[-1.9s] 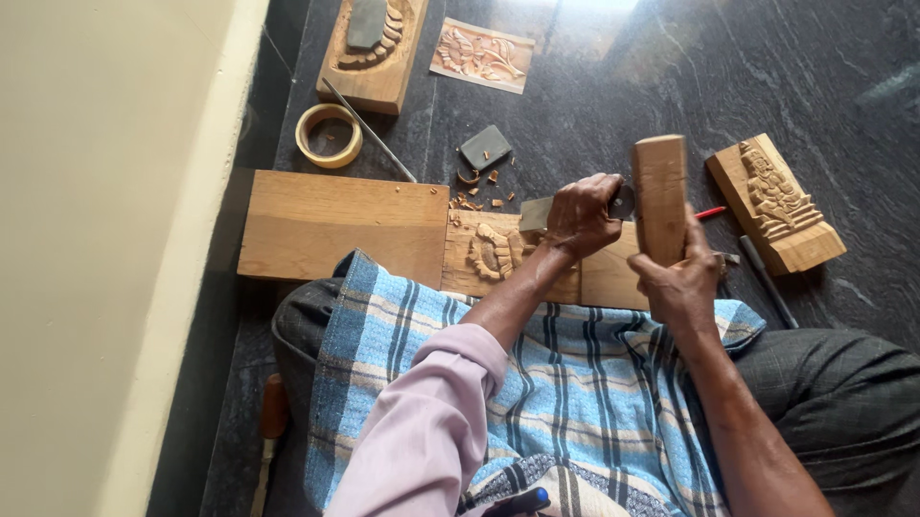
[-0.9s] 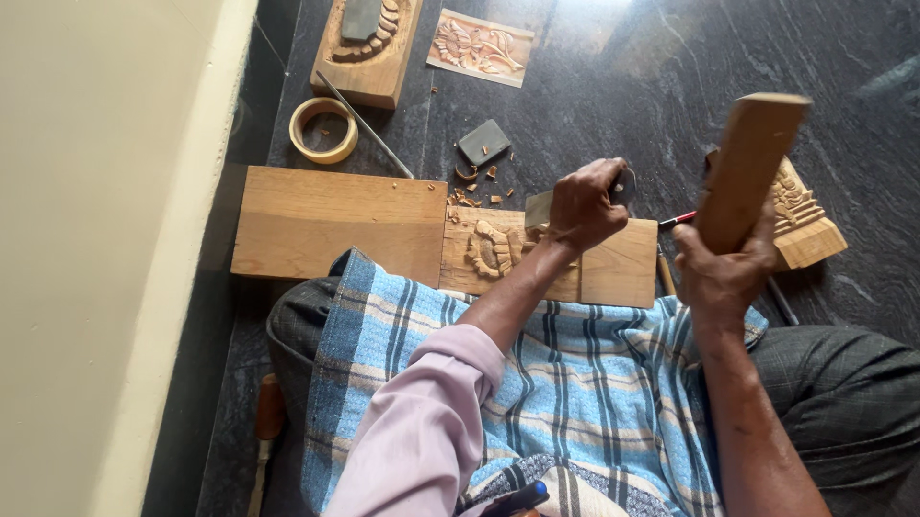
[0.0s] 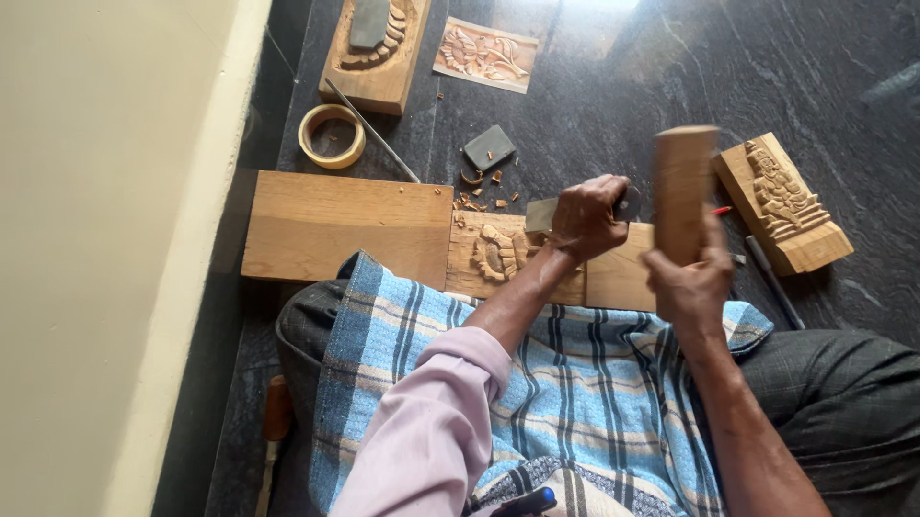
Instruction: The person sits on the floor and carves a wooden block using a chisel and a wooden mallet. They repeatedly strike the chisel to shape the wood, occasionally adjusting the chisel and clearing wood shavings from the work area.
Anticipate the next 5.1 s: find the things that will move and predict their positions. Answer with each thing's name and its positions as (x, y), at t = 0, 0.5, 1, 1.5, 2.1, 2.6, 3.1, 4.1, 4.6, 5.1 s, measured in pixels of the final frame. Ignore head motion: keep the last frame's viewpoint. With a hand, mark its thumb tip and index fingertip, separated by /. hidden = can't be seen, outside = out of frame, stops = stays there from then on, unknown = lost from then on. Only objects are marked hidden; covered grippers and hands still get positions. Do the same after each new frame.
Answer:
wooden block mallet: (681, 205) (799, 190) (746, 185) (667, 212) (750, 198) (778, 189) (791, 186) (737, 196) (704, 198) (663, 225)
right hand: (653, 251)/(708, 202) (719, 232)/(791, 202) (680, 230)/(753, 187) (650, 255)/(703, 208) (684, 243)/(765, 194) (699, 231)/(771, 196) (706, 232)/(780, 197) (670, 241)/(747, 200) (654, 246)/(731, 195) (635, 270)/(709, 216)

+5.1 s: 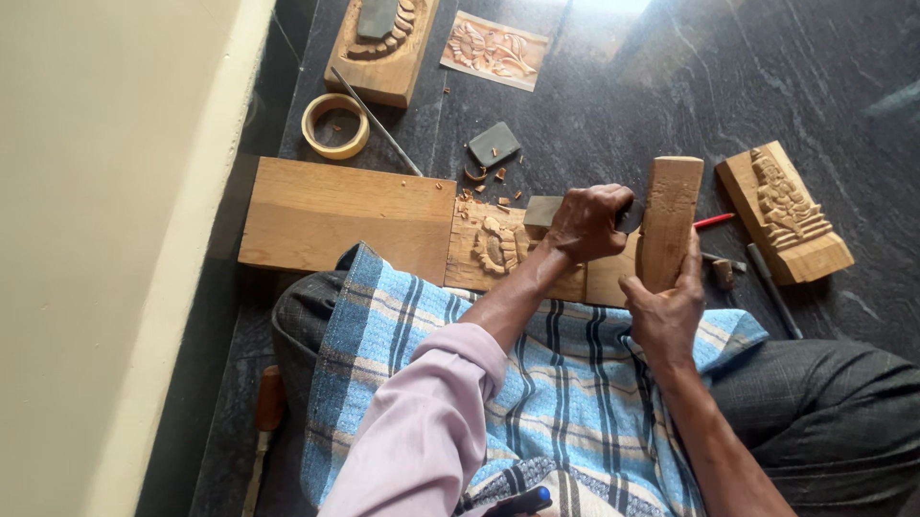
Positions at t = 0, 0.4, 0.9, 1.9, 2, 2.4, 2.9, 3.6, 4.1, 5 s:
wooden block mallet: (667, 228) (684, 217) (717, 208) (667, 215) (687, 209) (710, 200) (675, 218) (655, 212) (706, 204) (710, 202)
dark-handled carving chisel: (622, 214) (607, 200) (620, 200) (622, 205) (620, 209) (617, 205) (612, 208) (611, 206) (619, 199) (614, 197)
left hand: (624, 212)/(623, 210) (610, 198)/(609, 200) (621, 196)/(623, 195) (622, 204)/(620, 201) (622, 203)/(618, 204) (621, 202)/(619, 201) (615, 203)/(611, 203) (611, 199)/(609, 202) stops
right hand: (637, 272)/(713, 221) (643, 266)/(719, 213) (660, 252)/(734, 207) (644, 263)/(715, 209) (647, 259)/(721, 209) (660, 249)/(732, 199) (639, 265)/(702, 212) (631, 265)/(698, 204) (652, 252)/(730, 197) (647, 255)/(705, 203)

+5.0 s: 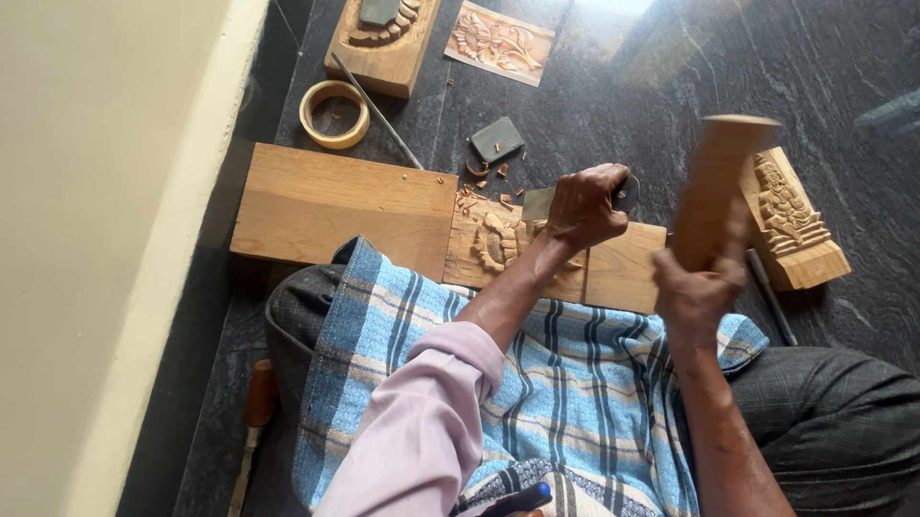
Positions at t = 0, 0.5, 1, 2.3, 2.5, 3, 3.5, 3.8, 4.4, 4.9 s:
wooden block mallet: (714, 201) (689, 200) (724, 201) (669, 197) (698, 194) (710, 200) (747, 192) (667, 194) (643, 192) (733, 189)
dark-handled carving chisel: (617, 194) (612, 199) (609, 199) (603, 193) (599, 195) (627, 197) (599, 190) stops
left hand: (616, 192)/(620, 190) (616, 193)/(617, 192) (607, 194)/(607, 197) (604, 188)/(603, 190) (599, 188)/(599, 190) (627, 194)/(632, 180) (598, 186)/(603, 182) (595, 185)/(598, 183) (594, 191)/(595, 186) (597, 183)/(601, 180)
right hand: (648, 253)/(709, 202) (652, 251)/(723, 193) (656, 247)/(700, 209) (635, 252)/(699, 190) (643, 242)/(716, 192) (657, 242)/(717, 198) (678, 233)/(753, 192) (633, 248)/(699, 188) (623, 249)/(671, 184) (672, 227)/(734, 189)

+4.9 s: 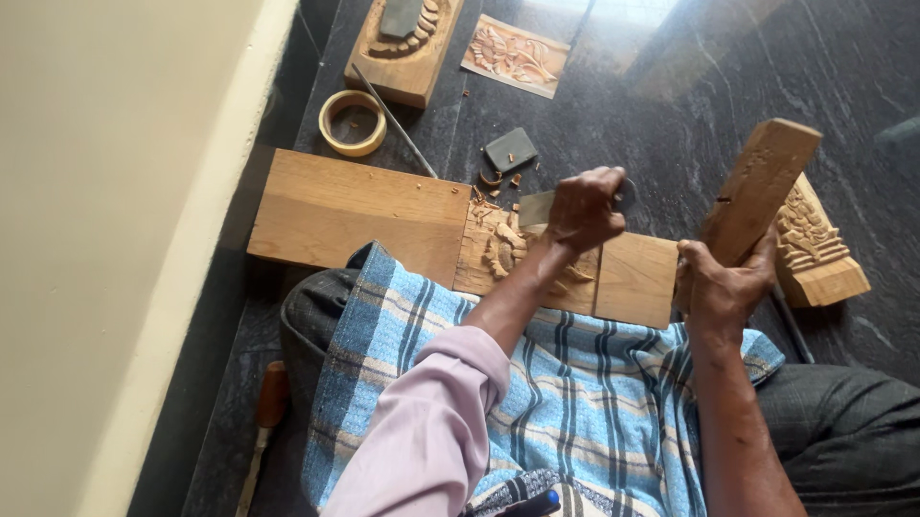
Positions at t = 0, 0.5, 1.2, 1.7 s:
wooden block mallet: (747, 204) (684, 202) (746, 200) (651, 208)
right hand: (685, 240)/(748, 204) (648, 254)/(715, 196) (673, 244)/(760, 203) (636, 264)/(679, 215)

